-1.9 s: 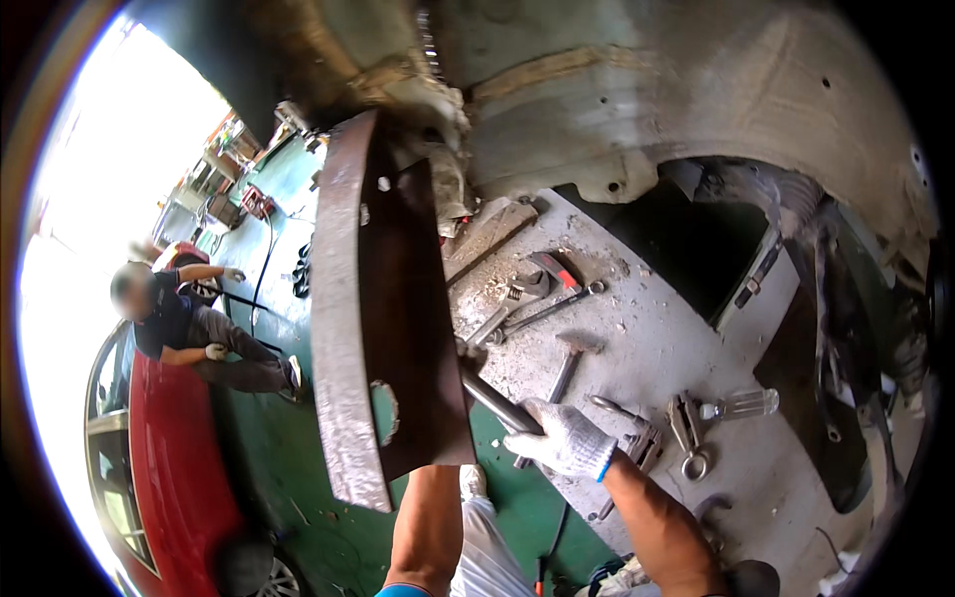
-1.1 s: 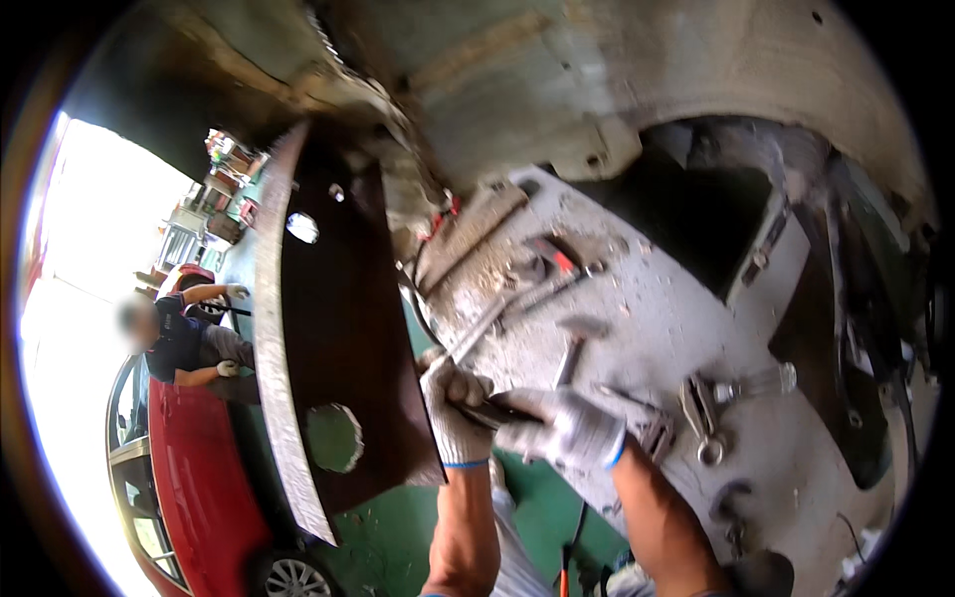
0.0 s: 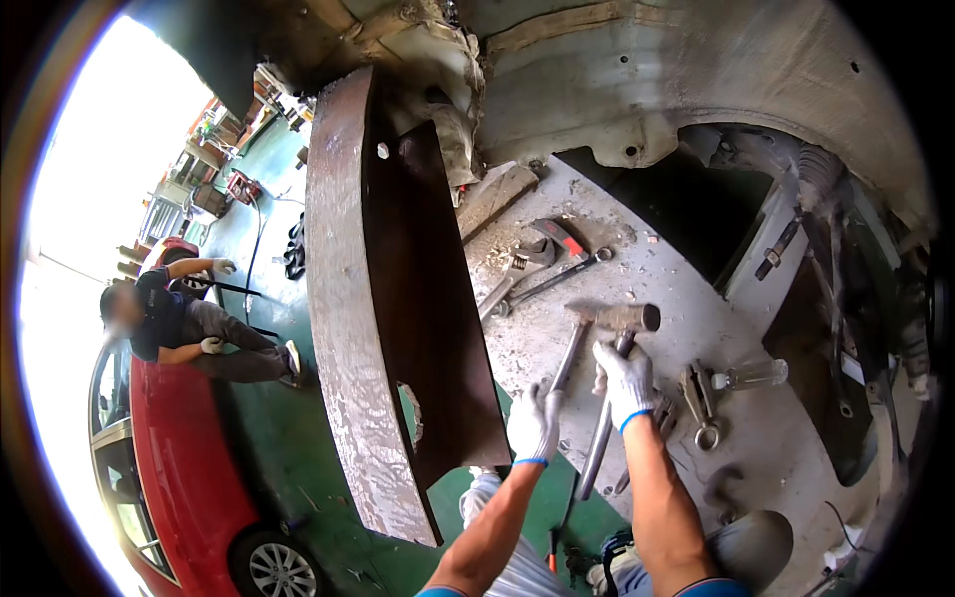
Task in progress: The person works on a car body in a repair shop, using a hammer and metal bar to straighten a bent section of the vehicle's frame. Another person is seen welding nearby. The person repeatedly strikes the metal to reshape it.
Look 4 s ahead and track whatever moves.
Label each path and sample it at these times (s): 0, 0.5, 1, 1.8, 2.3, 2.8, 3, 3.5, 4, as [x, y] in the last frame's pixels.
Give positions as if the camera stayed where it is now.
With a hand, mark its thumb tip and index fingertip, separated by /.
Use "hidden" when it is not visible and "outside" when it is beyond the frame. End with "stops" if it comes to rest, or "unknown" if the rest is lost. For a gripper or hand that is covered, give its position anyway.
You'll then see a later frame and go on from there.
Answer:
heavy sledge hammer with steel handle: [612, 381] [623, 306] [571, 271] [563, 254] [563, 252] [563, 253] [555, 256] [554, 263] [560, 271]
small pointed body hammer: [564, 370] [553, 372] [500, 486] [487, 310] [497, 347] [498, 350] [489, 308] [298, 320] [498, 381]
left hand: [565, 401]/[544, 385] [561, 391]/[547, 392] [490, 415]/[494, 434] [502, 314]/[517, 326] [476, 335]/[496, 345] [494, 320]/[495, 319] [511, 297]/[506, 305] [401, 347]/[409, 349] [482, 316]/[480, 352]
right hand: [597, 342]/[600, 352] [593, 313]/[599, 325] [534, 325]/[545, 333] [539, 309]/[549, 324] [541, 310]/[552, 326] [537, 312]/[553, 329] [534, 312]/[548, 332] [533, 314]/[547, 334] [532, 319]/[539, 329]

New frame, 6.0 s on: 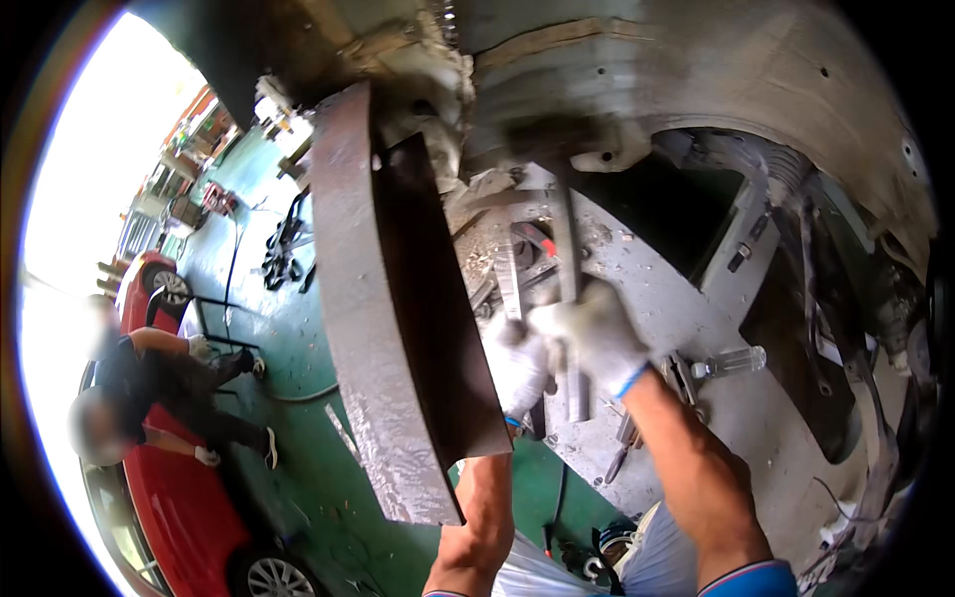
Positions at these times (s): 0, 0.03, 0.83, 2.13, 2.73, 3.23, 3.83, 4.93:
heavy sledge hammer with steel handle: [569, 257] [587, 252] [544, 268] [569, 259] [537, 267] [596, 259] [535, 269] [535, 279]
small pointed body hammer: [510, 291] [524, 293] [296, 366] [484, 401] [490, 381] [495, 363] [305, 347] [472, 348]
left hand: [458, 319]/[450, 306] [490, 326]/[481, 306] [356, 356]/[370, 351] [461, 308]/[466, 321] [449, 308]/[454, 313] [486, 295]/[491, 306] [396, 329]/[407, 332] [451, 308]/[456, 310]
right hand: [534, 315]/[541, 313] [541, 312]/[548, 308] [519, 327]/[529, 327] [543, 320]/[549, 313] [515, 326]/[521, 321] [558, 312]/[565, 305] [515, 326]/[522, 324] [521, 323]/[527, 324]

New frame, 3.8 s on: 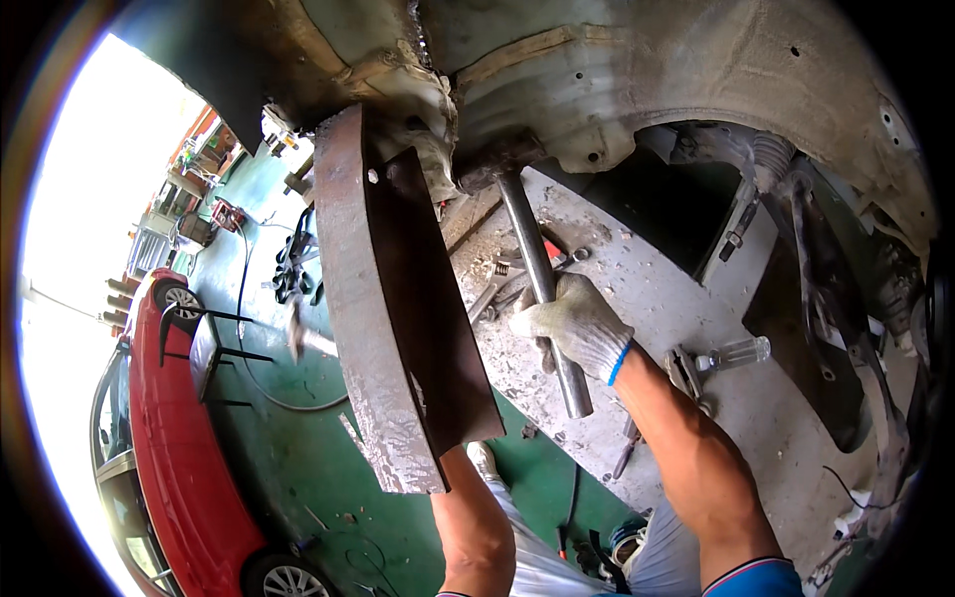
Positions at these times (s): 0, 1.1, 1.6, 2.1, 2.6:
small pointed body hammer: [322, 345] [482, 345] [462, 296] [318, 378] [463, 297]
left hand: [408, 327]/[419, 330] [460, 307]/[465, 310] [499, 298]/[502, 297] [437, 314]/[439, 318] [499, 297]/[500, 298]

